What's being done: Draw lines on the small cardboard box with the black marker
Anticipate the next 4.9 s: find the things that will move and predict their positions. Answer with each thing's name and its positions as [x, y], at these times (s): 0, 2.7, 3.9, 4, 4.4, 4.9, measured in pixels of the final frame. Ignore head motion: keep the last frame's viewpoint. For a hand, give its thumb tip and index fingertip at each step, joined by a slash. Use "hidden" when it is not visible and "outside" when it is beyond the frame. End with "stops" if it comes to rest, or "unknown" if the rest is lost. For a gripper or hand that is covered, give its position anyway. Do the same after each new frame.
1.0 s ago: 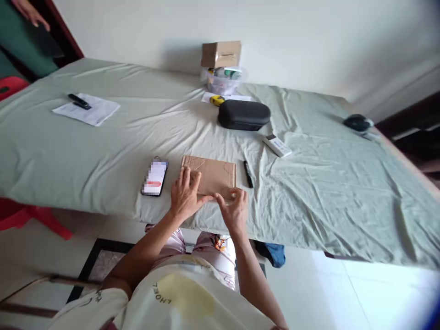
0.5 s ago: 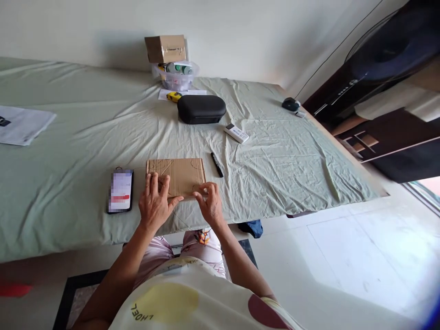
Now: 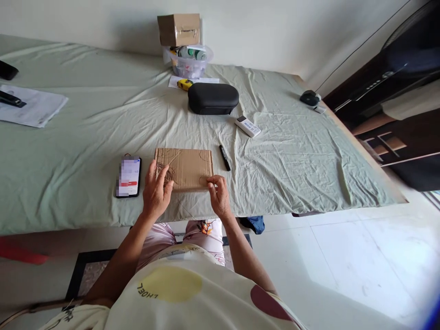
left hand: [171, 180]/[168, 166] [159, 160]/[151, 146] [165, 155]/[161, 149] [170, 157]/[161, 151] [184, 167]/[163, 160] [167, 179]/[156, 170]
right hand: [210, 182]/[206, 181] [210, 183]/[207, 180] [214, 153]/[212, 150] [209, 155]/[214, 153] [194, 165]/[211, 165] [217, 178]/[217, 170]

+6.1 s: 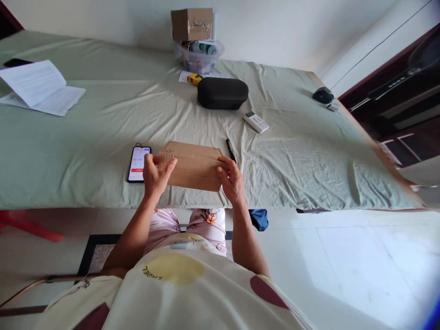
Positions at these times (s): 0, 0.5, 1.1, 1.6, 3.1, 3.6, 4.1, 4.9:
small cardboard box with scribbles: [192, 166] [198, 164] [187, 160] [193, 149] [194, 156] [195, 165] [195, 169] [202, 157]
left hand: [175, 160]/[158, 163] [185, 168]/[169, 172] [178, 165]/[152, 150] [188, 171]/[188, 159] [182, 178]/[181, 166] [178, 194]/[166, 171] [177, 201]/[167, 178] [185, 186]/[178, 171]
right hand: [217, 167]/[216, 159] [203, 169]/[221, 165] [198, 182]/[199, 179] [192, 180]/[186, 172] [207, 181]/[214, 168] [217, 166]/[220, 155] [227, 146]/[217, 145] [236, 153]/[224, 144]

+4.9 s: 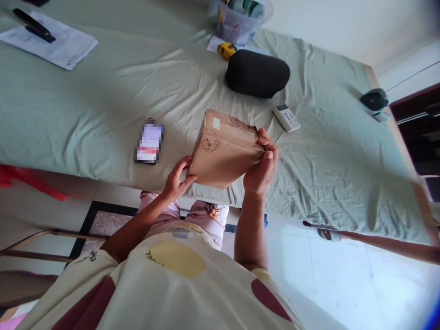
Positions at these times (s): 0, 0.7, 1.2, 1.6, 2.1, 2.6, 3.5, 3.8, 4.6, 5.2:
small cardboard box with scribbles: [223, 149] [226, 148] [224, 150] [224, 153] [225, 160] [223, 160] [222, 165] [220, 175] [218, 177] [227, 156]
left hand: [196, 177]/[191, 158] [198, 151]/[198, 141] [203, 141]/[215, 129] [203, 152]/[211, 144] [226, 173]/[208, 159] [225, 176]/[207, 160] [204, 180]/[203, 165] [200, 189]/[198, 178] [197, 156]/[194, 146] [226, 190]/[219, 167]
right hand: [270, 154]/[254, 139] [270, 158]/[254, 140] [269, 162]/[255, 142] [264, 172]/[250, 153] [234, 176]/[246, 170] [231, 176]/[239, 168] [250, 185]/[251, 167] [253, 167]/[250, 154] [257, 173]/[249, 172] [243, 173]/[246, 180]

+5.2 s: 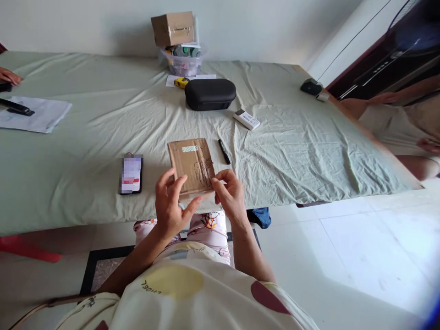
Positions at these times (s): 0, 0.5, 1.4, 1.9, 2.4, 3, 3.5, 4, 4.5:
small cardboard box with scribbles: [192, 167] [189, 167] [192, 169] [185, 148] [188, 146] stops
left hand: [199, 196]/[186, 178] [178, 180]/[176, 178] [168, 169]/[160, 155] [165, 145]/[163, 126] [173, 157]/[162, 136] [173, 148]/[173, 137] [174, 150]/[174, 140] [173, 150]/[173, 138] [176, 155]/[170, 136]
right hand: [210, 177]/[216, 182] [189, 181]/[199, 193] [218, 166]/[220, 172] [201, 147]/[210, 154] [207, 143]/[211, 140] [207, 140]/[209, 127] [208, 139]/[210, 125] [208, 140]/[210, 126] [220, 151]/[222, 146]

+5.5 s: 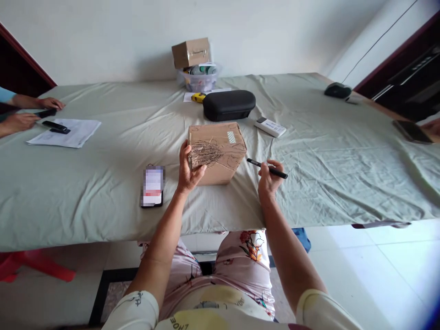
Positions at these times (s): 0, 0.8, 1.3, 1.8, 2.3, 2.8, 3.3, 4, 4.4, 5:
black marker: [267, 169] [252, 188] [226, 192] [202, 191] [213, 193] [212, 196] [213, 200] [274, 198] [230, 144] [227, 145]
black marker cap: hidden hidden hidden [192, 182] [196, 183] [195, 185] [196, 188] [170, 184] [197, 190] [201, 191]
left hand: [206, 168]/[190, 145] [207, 172]/[187, 146] [170, 161]/[172, 161] [194, 166]/[197, 170] [197, 166]/[198, 170] [189, 164]/[194, 170] [186, 166]/[193, 175] [153, 159]/[160, 169] [199, 174]/[191, 162] [199, 173]/[194, 164]
right hand: [264, 163]/[267, 164] [245, 187]/[245, 179] [222, 194]/[216, 202] [197, 194]/[195, 180] [199, 192]/[198, 187] [200, 195]/[197, 191] [203, 198]/[200, 196] [273, 195]/[266, 193] [211, 154]/[215, 144] [211, 151]/[211, 145]

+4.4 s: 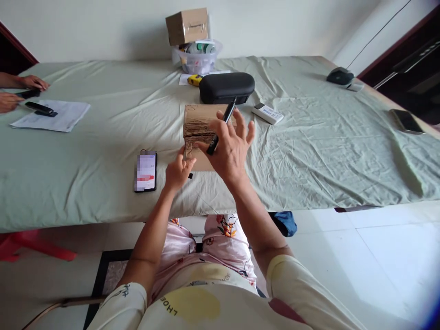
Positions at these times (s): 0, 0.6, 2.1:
black marker: [222, 126] [219, 127] [230, 168]
right hand: [202, 136]/[208, 126] [203, 133]/[204, 128] [210, 161]/[209, 153]

